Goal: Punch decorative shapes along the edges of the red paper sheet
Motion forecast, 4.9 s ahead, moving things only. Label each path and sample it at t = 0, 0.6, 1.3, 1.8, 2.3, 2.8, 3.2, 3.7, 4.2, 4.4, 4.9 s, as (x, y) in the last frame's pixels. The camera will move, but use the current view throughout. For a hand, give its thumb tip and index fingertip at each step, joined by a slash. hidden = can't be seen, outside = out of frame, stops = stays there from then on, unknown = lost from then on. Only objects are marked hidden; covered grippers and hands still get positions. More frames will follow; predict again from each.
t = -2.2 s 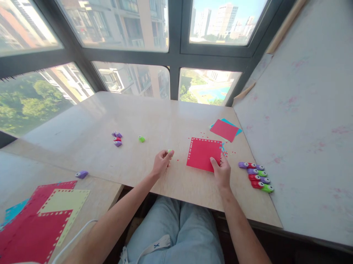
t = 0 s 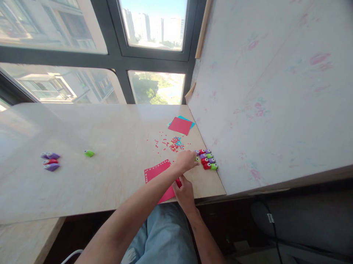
red paper sheet with punched edges: (159, 178) (159, 181) (165, 180) (154, 171) (149, 170) (150, 172) stops
green craft punch: (89, 153) (89, 153) (89, 153) (89, 157) (90, 157) (82, 156) stops
purple craft punch: (52, 167) (52, 167) (52, 167) (52, 167) (52, 167) (52, 167) (52, 167) (46, 169) (45, 168) hidden hidden
left hand: (199, 164)/(194, 159) (200, 163)/(197, 159) (104, 165)/(105, 167) (93, 156)/(86, 154) (93, 157)/(91, 153) (70, 164)/(65, 157) (34, 171)/(36, 170) (55, 165)/(52, 163) (58, 167)/(48, 161) (58, 165)/(40, 161) (63, 158)/(55, 153)
right hand: (175, 180)/(172, 174) (175, 180)/(171, 175) (172, 177)/(176, 174) (159, 170)/(166, 166) (155, 167)/(161, 165) (156, 169)/(163, 165) (155, 169)/(161, 166) stops

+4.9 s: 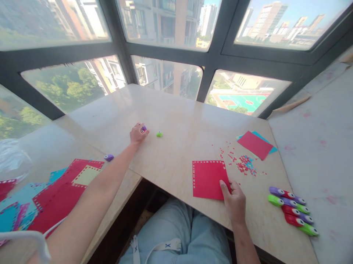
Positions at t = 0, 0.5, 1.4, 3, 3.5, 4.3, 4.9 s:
red paper sheet with punched edges: (210, 179) (210, 179) (208, 180) (214, 163) (213, 162) (212, 159) (211, 159)
purple craft punch: (143, 129) (142, 132) (149, 137) (192, 164) stops
red craft punch: (145, 134) (147, 135) (149, 141) stops
left hand: (148, 130)/(144, 125) (145, 131)/(145, 128) (152, 139)/(150, 133) (192, 166)/(197, 162) (193, 167)/(197, 162) (194, 166)/(195, 162) (196, 168)/(197, 163)
right hand: (222, 181)/(223, 179) (222, 181)/(223, 179) (221, 182)/(222, 180) (223, 165)/(223, 161) unknown

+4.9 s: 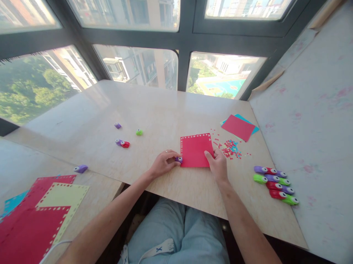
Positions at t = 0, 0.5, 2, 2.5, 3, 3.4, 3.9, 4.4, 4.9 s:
left hand: (181, 163)/(182, 158) (180, 161)/(178, 155) (183, 158)/(174, 165) (185, 157)/(173, 165) (184, 159)/(174, 164) (184, 159)/(173, 161) (183, 160)/(175, 159) (183, 162)/(179, 160) (184, 164)/(180, 161)

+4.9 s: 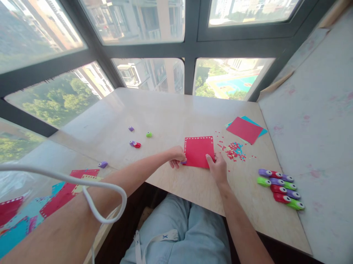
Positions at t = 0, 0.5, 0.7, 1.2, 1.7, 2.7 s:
red paper sheet with punched edges: (199, 152) (199, 152) (199, 152) (202, 153) (211, 153) (231, 154)
purple craft punch: (184, 161) (183, 161) (183, 161) (178, 158) (173, 151) (169, 149)
left hand: (188, 163)/(184, 161) (187, 161)/(180, 161) (188, 160)/(179, 162) (181, 156)/(175, 157) (177, 153)/(175, 152) (172, 150)/(170, 150)

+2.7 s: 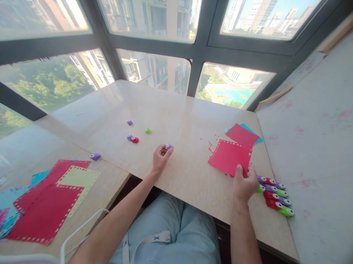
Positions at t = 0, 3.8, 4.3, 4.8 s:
red paper sheet with punched edges: (230, 158) (204, 164) (205, 164) (208, 163)
purple craft punch: (169, 147) (261, 192) stops
right hand: (239, 165)/(241, 164) (214, 165)/(218, 161) (216, 165)/(221, 160) (218, 165)/(222, 162)

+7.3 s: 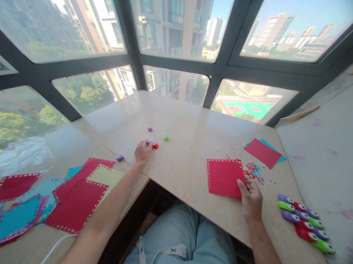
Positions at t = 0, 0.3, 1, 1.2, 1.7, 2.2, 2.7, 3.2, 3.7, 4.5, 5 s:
purple craft punch: (149, 144) (147, 145) (144, 147) (145, 149) (203, 177) (208, 180) (208, 180) stops
left hand: (151, 144)/(149, 140) (148, 146)/(147, 141) (146, 147)/(144, 144) (148, 150)/(147, 147) (201, 179)/(205, 176) (206, 182)/(212, 179) (207, 183)/(212, 179) (208, 184)/(212, 179) (209, 184)/(213, 179) (210, 183)/(213, 178) (207, 175)/(203, 174)

